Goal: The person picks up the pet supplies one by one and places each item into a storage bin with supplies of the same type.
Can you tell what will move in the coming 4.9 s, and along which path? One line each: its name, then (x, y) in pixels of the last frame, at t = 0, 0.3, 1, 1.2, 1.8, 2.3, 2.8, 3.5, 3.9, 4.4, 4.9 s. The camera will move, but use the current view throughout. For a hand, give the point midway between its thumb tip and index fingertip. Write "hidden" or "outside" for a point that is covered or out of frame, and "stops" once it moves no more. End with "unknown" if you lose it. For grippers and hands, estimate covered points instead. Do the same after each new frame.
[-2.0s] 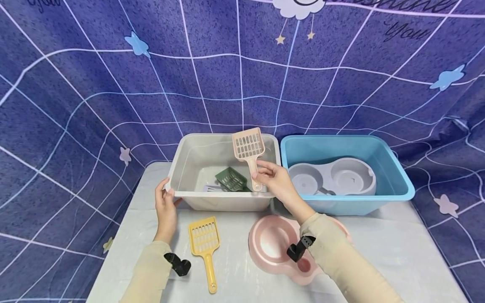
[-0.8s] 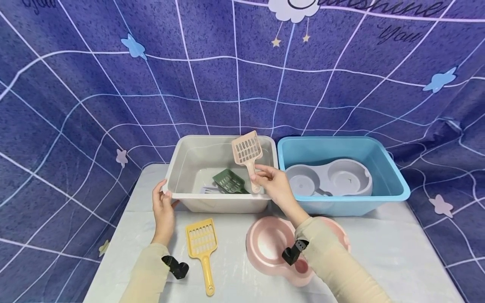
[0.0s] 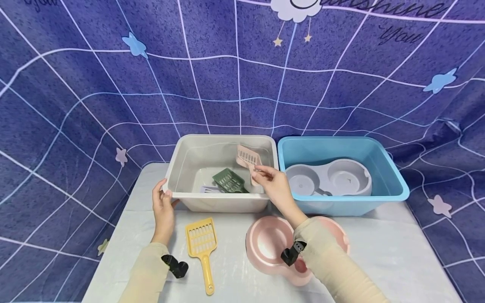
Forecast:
pink litter scoop: (251, 164) (242, 177) stops
right hand: (248, 170) (248, 170) (249, 169) (251, 168) (247, 178) (234, 191) (220, 206) (211, 227) (210, 235) (209, 249) (210, 260)

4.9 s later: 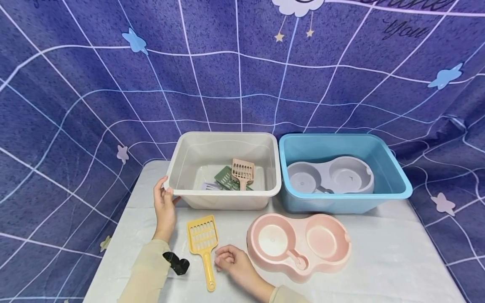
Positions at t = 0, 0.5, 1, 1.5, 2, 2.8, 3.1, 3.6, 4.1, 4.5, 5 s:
yellow litter scoop: (205, 247) (205, 247) (205, 246) (204, 246) (205, 248) (206, 246) (206, 247) (209, 246) (210, 246) (215, 245) (217, 246)
right hand: (211, 257) (209, 262) (205, 261) (202, 262) (201, 264) (204, 263) (204, 263) (207, 263) (210, 263) (214, 264) (216, 266)

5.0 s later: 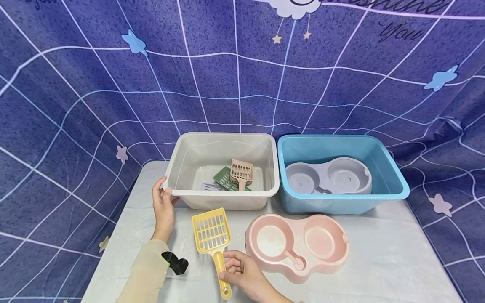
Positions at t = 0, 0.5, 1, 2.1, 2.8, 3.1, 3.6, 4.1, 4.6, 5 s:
yellow litter scoop: (215, 246) (218, 242) (224, 239) (222, 221) (221, 211) (221, 206) (222, 201) (224, 193) (228, 180) (229, 169)
right hand: (214, 266) (217, 264) (223, 259) (219, 243) (220, 232) (219, 229) (222, 222) (224, 213) (227, 199) (228, 188)

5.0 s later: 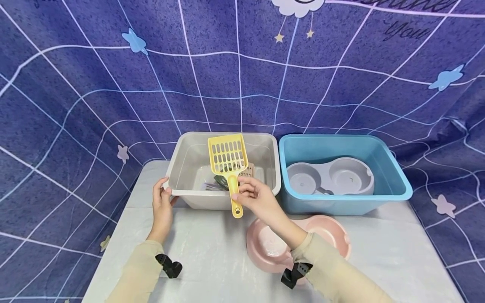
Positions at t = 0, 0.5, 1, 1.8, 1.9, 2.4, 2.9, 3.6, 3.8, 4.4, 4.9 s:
yellow litter scoop: (230, 169) (236, 162) (240, 157) (244, 150) (243, 150) (242, 151) (242, 152) (237, 160) (231, 179) stops
right hand: (229, 188) (234, 180) (238, 174) (241, 166) (240, 165) (240, 165) (240, 166) (240, 166) (241, 167) (242, 165) (244, 163)

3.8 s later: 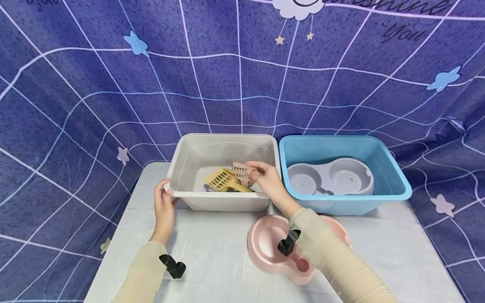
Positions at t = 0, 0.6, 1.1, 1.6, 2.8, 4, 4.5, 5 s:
right hand: (242, 168) (243, 166) (245, 164) (247, 166) (268, 175) (302, 180) (314, 181) (330, 183)

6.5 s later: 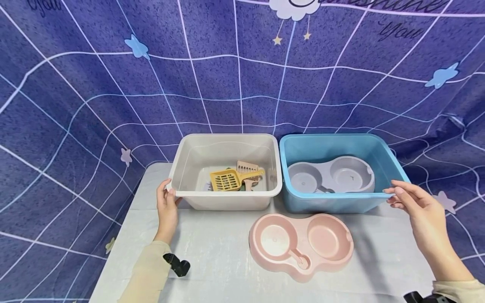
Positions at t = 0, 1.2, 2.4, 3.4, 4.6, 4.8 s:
right hand: (387, 187) (415, 185) (406, 188) (400, 184) stops

